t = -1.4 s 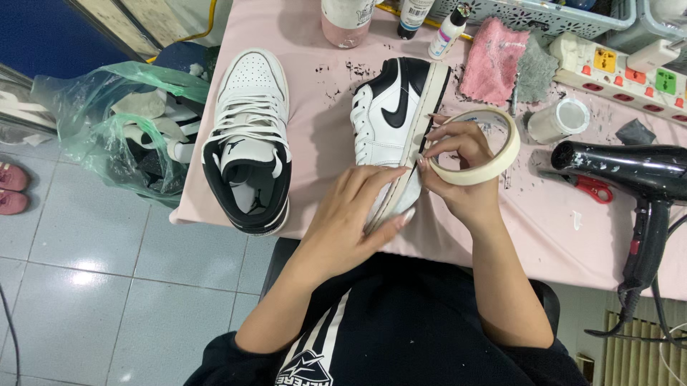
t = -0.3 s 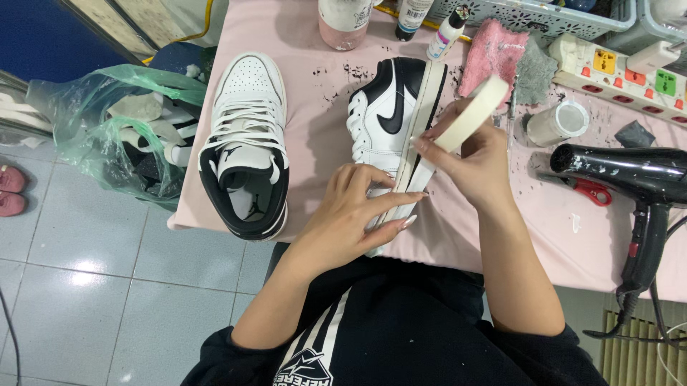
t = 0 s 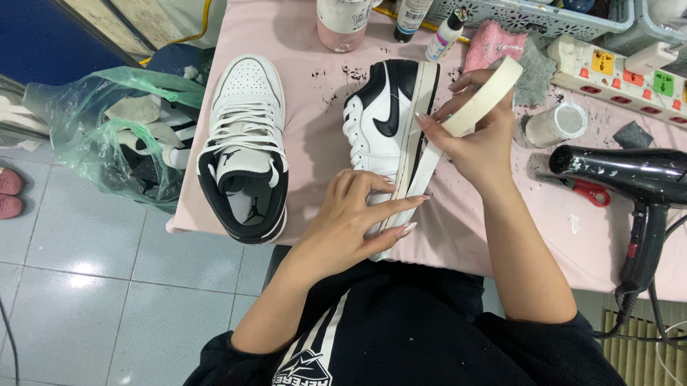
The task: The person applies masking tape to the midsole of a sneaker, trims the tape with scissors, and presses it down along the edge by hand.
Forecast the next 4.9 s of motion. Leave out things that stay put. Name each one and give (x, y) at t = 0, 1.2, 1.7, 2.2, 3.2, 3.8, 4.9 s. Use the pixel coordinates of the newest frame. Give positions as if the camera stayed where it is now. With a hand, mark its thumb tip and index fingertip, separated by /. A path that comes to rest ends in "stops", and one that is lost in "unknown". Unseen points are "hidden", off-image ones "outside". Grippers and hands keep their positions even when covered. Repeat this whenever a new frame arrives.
roll of masking tape: (482, 98) (504, 87) (482, 89) (498, 92) (515, 85) (470, 84) (455, 78)
left hand: (404, 236)/(421, 203) (412, 150)/(411, 107) (416, 148)/(415, 114) (415, 150)/(422, 124) (419, 241)/(446, 159) (417, 239)/(440, 182) (427, 206)/(422, 173)
right hand: (423, 123)/(439, 122) (450, 105)/(469, 110) (439, 116)/(457, 115) (450, 115)/(471, 119) (460, 110)/(481, 110) (429, 114)/(447, 109) (417, 111)/(433, 87)

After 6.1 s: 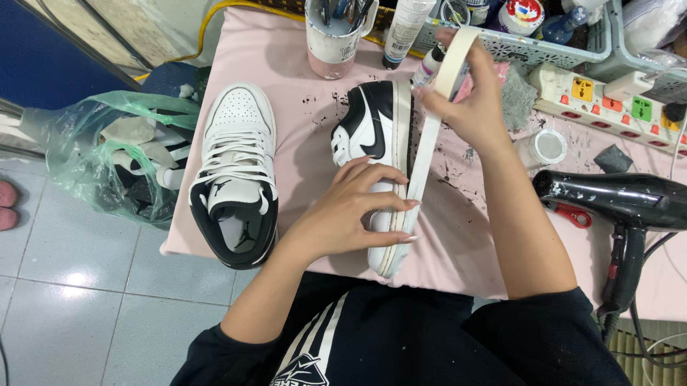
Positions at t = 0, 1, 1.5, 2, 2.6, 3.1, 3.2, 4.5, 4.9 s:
black and white sneaker: (380, 169) (373, 178) (385, 179) (395, 179) stops
roll of masking tape: (453, 66) (457, 101) (486, 139) (501, 126) (491, 154) (485, 154) (485, 154) (496, 142) (468, 136)
left hand: (404, 244)/(408, 211) (392, 237)/(391, 217) (403, 212)/(399, 159) (397, 208)/(426, 175) (402, 206)/(420, 166) (402, 191)/(414, 156) (400, 193)/(411, 157) (408, 204)/(425, 172) (408, 205)/(419, 176)
right hand: (420, 92)/(444, 39) (426, 123)/(428, 107) (452, 137)/(457, 137) (480, 124)/(490, 97) (452, 163)/(469, 165) (430, 199)/(413, 202) (425, 193)/(414, 188) (451, 168)/(452, 161) (461, 160)/(452, 159)

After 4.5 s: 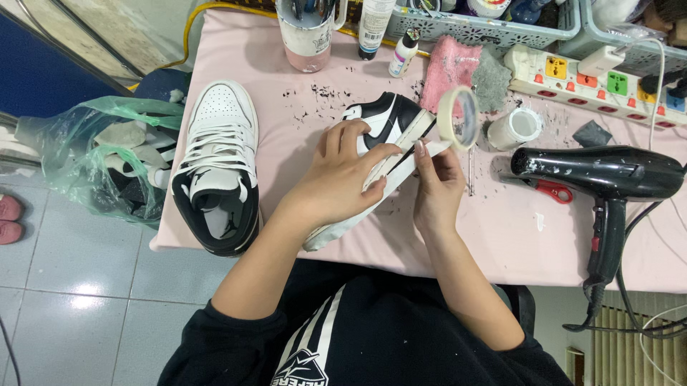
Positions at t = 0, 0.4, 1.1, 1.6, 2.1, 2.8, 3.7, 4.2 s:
roll of masking tape: (458, 118) (435, 116) (481, 112) (460, 129) (470, 129) (446, 97) (457, 113) (497, 128)
left hand: (381, 185)/(395, 152) (381, 185)/(389, 156) (383, 188)/(387, 164) (384, 186)/(387, 163) (378, 189)/(389, 160) (377, 192)/(389, 175) (379, 191)/(390, 162) (382, 185)/(392, 159)
right hand: (422, 148)/(422, 142) (433, 141)/(425, 141) (466, 137)/(474, 133) (458, 142)/(476, 133) (429, 159)/(491, 128) (415, 163)/(479, 130) (452, 139)/(454, 127) (429, 150)/(454, 129)

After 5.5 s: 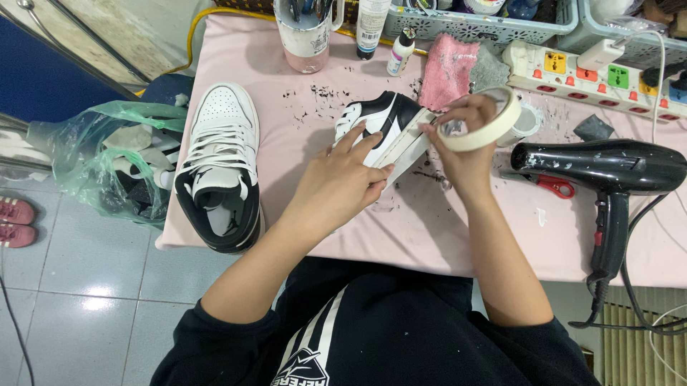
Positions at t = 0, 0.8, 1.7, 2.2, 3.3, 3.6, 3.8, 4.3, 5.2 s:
roll of masking tape: (479, 119) (477, 112) (485, 109) (481, 110) (476, 103) (478, 100) (483, 99) (475, 104) (469, 96)
left hand: (382, 187)/(388, 174) (381, 188)/(395, 169) (399, 159)/(395, 110) (397, 158)/(392, 106) (406, 177)/(382, 91) (406, 169)/(379, 88) (401, 174)/(376, 89) (394, 176)/(374, 88) (413, 151)/(383, 81)
right hand: (426, 129)/(452, 112) (429, 122)/(441, 122) (435, 117)/(447, 118) (429, 118)/(443, 118) (425, 118)/(441, 115) (432, 113)/(442, 112) (436, 112)/(447, 111) (432, 112)/(440, 111) (426, 112)/(434, 113)

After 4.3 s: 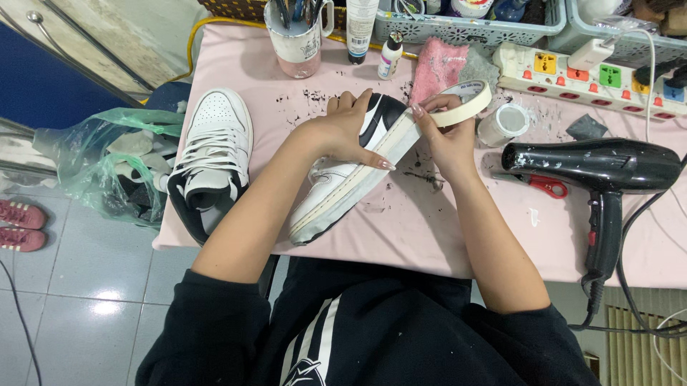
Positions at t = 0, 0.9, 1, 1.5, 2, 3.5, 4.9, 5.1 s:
roll of masking tape: (459, 103) (453, 95) (453, 94) (455, 95) (451, 92) (447, 87) (459, 126) (469, 126)
left hand: (382, 176)/(362, 90) (399, 151)/(370, 83) (400, 156)/(372, 87) (401, 158)/(375, 87) (410, 160)/(380, 89) (404, 155)/(379, 85) (369, 182)/(355, 106) (372, 189)/(366, 108)
right hand: (417, 112)/(425, 110) (412, 112)/(420, 112) (412, 111)/(420, 112) (413, 110)/(421, 113) (412, 111)/(420, 107) (408, 104)/(415, 104) (432, 109)/(421, 100) (442, 127)/(428, 110)

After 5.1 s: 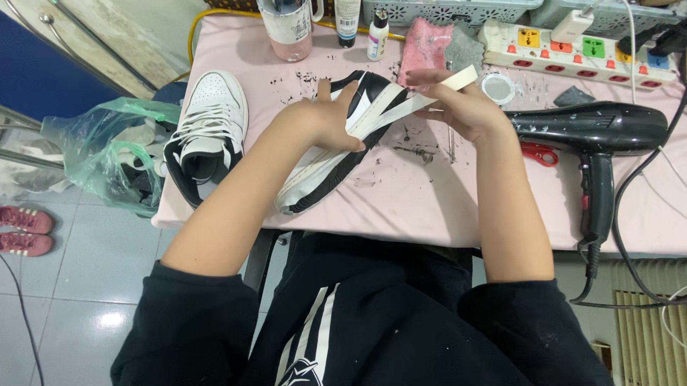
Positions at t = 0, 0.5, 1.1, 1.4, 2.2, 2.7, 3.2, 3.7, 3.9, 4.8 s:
roll of masking tape: (448, 85) (441, 66) (442, 45) (440, 47) (426, 58) (424, 60) (424, 60) (431, 56) (434, 58) (432, 48)
red-handled scissors: (532, 151) (532, 151) (532, 151) (532, 151) (532, 151) (532, 151) (524, 148) (525, 148) (510, 160) (508, 168)
left hand: (360, 155)/(352, 80) (394, 119)/(390, 65) (393, 113)/(390, 61) (400, 111)/(391, 62) (394, 107)/(409, 76) (389, 107)/(400, 73) (393, 115)/(391, 73) (436, 59)/(413, 64) (436, 62)/(422, 73) (433, 47)/(439, 57)
right hand: (425, 92)/(411, 79) (407, 74)/(410, 71) (411, 63)/(415, 65) (406, 64)/(411, 64) (398, 72)/(417, 76) (528, 128)/(527, 124) (530, 164)/(527, 152) (538, 163)/(535, 150) (527, 163)/(525, 153) (523, 194)/(534, 177)

